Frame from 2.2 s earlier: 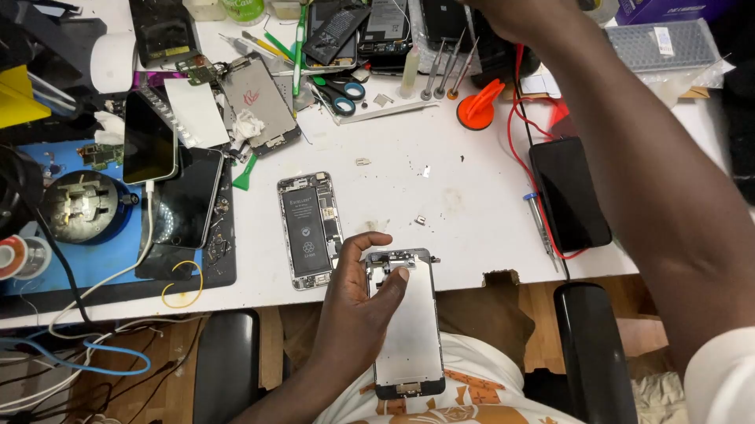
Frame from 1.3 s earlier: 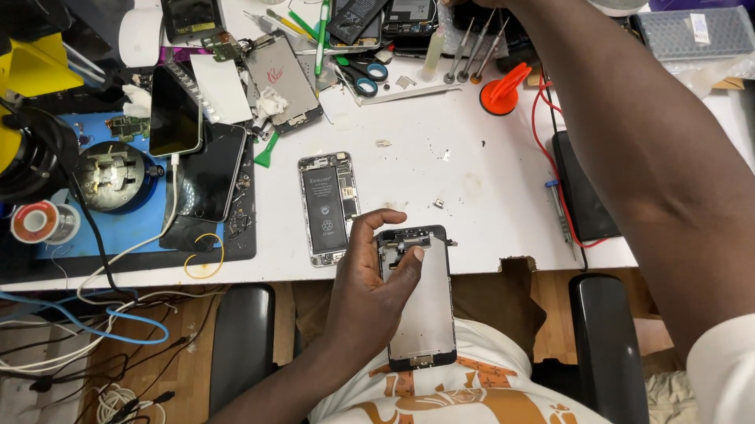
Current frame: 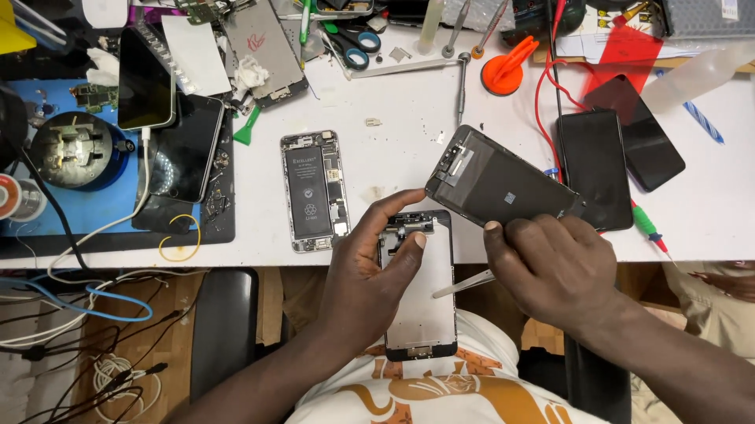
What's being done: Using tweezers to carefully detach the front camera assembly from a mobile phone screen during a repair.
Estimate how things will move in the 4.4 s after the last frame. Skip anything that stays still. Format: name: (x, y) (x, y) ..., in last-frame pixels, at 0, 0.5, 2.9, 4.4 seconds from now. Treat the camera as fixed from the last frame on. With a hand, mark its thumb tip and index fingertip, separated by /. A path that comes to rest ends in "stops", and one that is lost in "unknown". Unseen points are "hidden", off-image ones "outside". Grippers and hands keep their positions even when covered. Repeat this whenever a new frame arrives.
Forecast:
long metal tweezers: (481, 279) (479, 282) hidden (520, 291)
left hand: (421, 235)/(427, 197) (419, 237)/(423, 201) (408, 231)/(412, 195) (419, 244)/(424, 203)
right hand: (498, 228)/(495, 232) (494, 231)/(490, 236) (685, 37)/(673, 16) (460, 262)/(462, 252)

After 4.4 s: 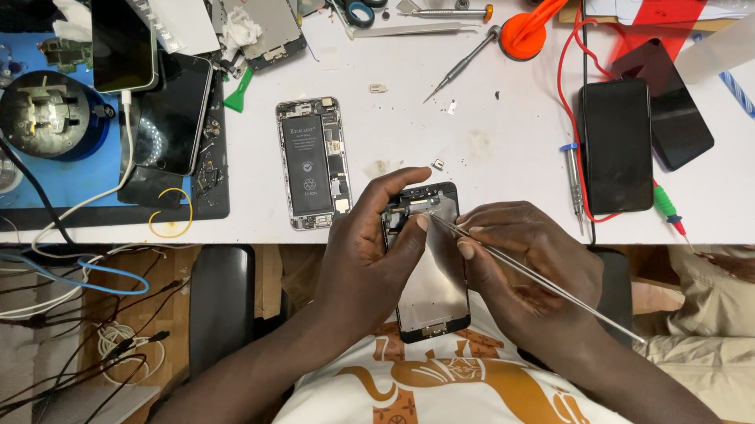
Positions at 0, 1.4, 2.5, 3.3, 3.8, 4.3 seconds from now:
phone screen with silver backplate: (427, 263) (423, 279) (422, 287) stops
long metal tweezers: (533, 276) (558, 251) (552, 279) (560, 248) stops
left hand: (423, 221)/(429, 177) (430, 234)/(433, 202) (421, 224)/(441, 224) (421, 243)/(438, 218) (422, 237)/(436, 217) (420, 236)/(438, 227)
right hand: (469, 243)/(471, 232) (476, 230)/(469, 223) (474, 252)/(471, 242) (484, 247)/(479, 235) (481, 241)/(476, 228) (480, 241)/(476, 229)

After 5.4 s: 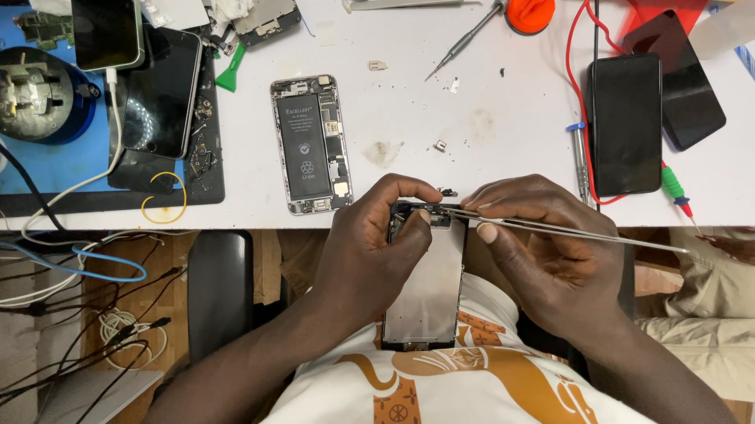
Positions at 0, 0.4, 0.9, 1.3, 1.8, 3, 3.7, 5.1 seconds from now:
long metal tweezers: (562, 231) (562, 235) (569, 237) (578, 138) (508, 103) (552, 241) (552, 241) (568, 245)
right hand: (483, 224)/(482, 212) (483, 226)/(480, 217) (495, 228)/(497, 217) (524, 136)/(535, 126) (462, 107)/(470, 132) (493, 233)/(502, 222) (492, 232)/(502, 222) (510, 231)/(521, 224)

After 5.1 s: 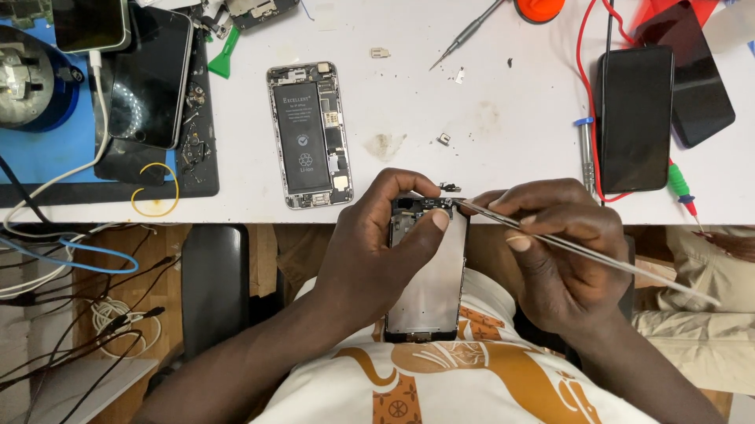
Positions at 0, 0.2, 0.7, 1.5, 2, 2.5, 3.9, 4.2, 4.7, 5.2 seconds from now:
long metal tweezers: (580, 250) (570, 270) (556, 285) (553, 281) (596, 269) (492, 195) (553, 273) (546, 290) (572, 264) (561, 235)
left hand: (438, 217)/(436, 203) (428, 203)/(436, 206) (430, 220)/(438, 208) (430, 222)/(449, 207) (430, 229)/(451, 204) (430, 223)/(445, 188) (429, 223)/(439, 201) stops
right hand: (519, 234)/(531, 226) (513, 246)/(513, 242) (512, 255)/(503, 253) (510, 250)/(492, 246) (522, 241)/(532, 226) (447, 209)/(464, 192) (498, 247)/(517, 241) (484, 257)/(497, 257) (512, 243)/(522, 237) (513, 222)/(519, 225)

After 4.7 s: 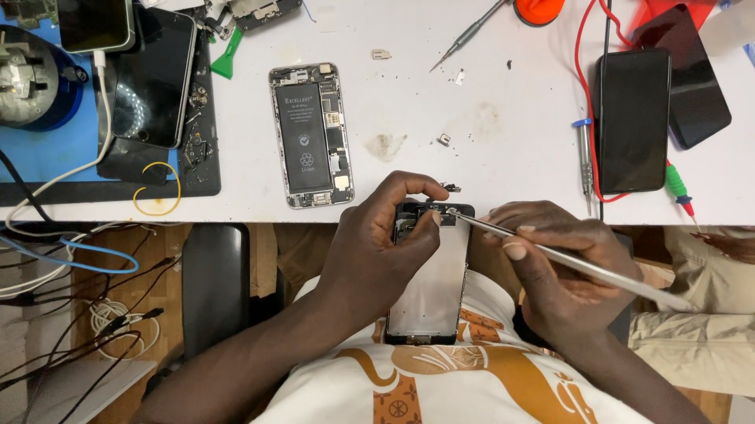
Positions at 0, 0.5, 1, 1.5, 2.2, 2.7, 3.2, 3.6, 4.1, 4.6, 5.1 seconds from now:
long metal tweezers: (571, 260) (560, 232) (592, 244) (592, 194) (589, 200) (586, 258) (534, 311) (541, 305) (550, 300) (569, 290) (577, 273)
right hand: (511, 240)/(521, 234) (513, 220)/(519, 223) (522, 229)/(520, 216) (518, 217)/(505, 202) (515, 217)/(500, 205) (514, 238)/(502, 229) (483, 268)/(478, 253) (484, 266)/(482, 254) (502, 263)/(488, 251) (514, 257)/(505, 249) (515, 247)/(506, 242)

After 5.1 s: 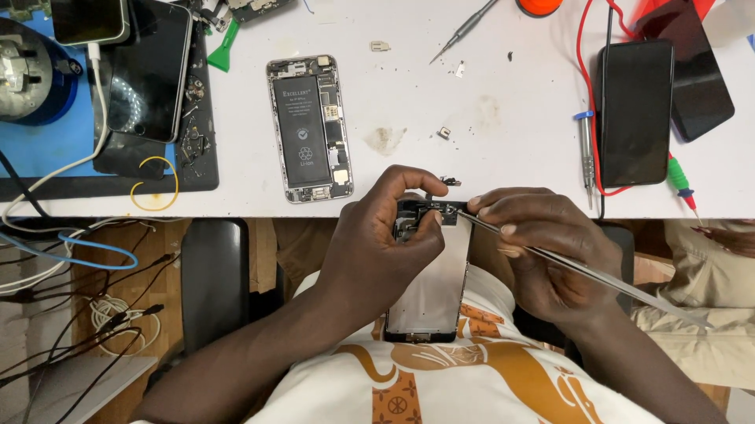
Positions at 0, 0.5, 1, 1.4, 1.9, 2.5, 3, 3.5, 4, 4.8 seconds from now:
long metal tweezers: (578, 269) (582, 266) (585, 260) (585, 257) (605, 258) (505, 209) (496, 202) (504, 198) (500, 199) (509, 196)
right hand: (515, 242)/(506, 237) (515, 241)/(508, 234) (513, 238)/(506, 233) (513, 236)/(506, 229) (524, 236)/(532, 222) (459, 210)/(473, 191) (453, 209)/(465, 189) (456, 202)/(467, 183) (457, 208)/(463, 188) (464, 202)/(467, 184)

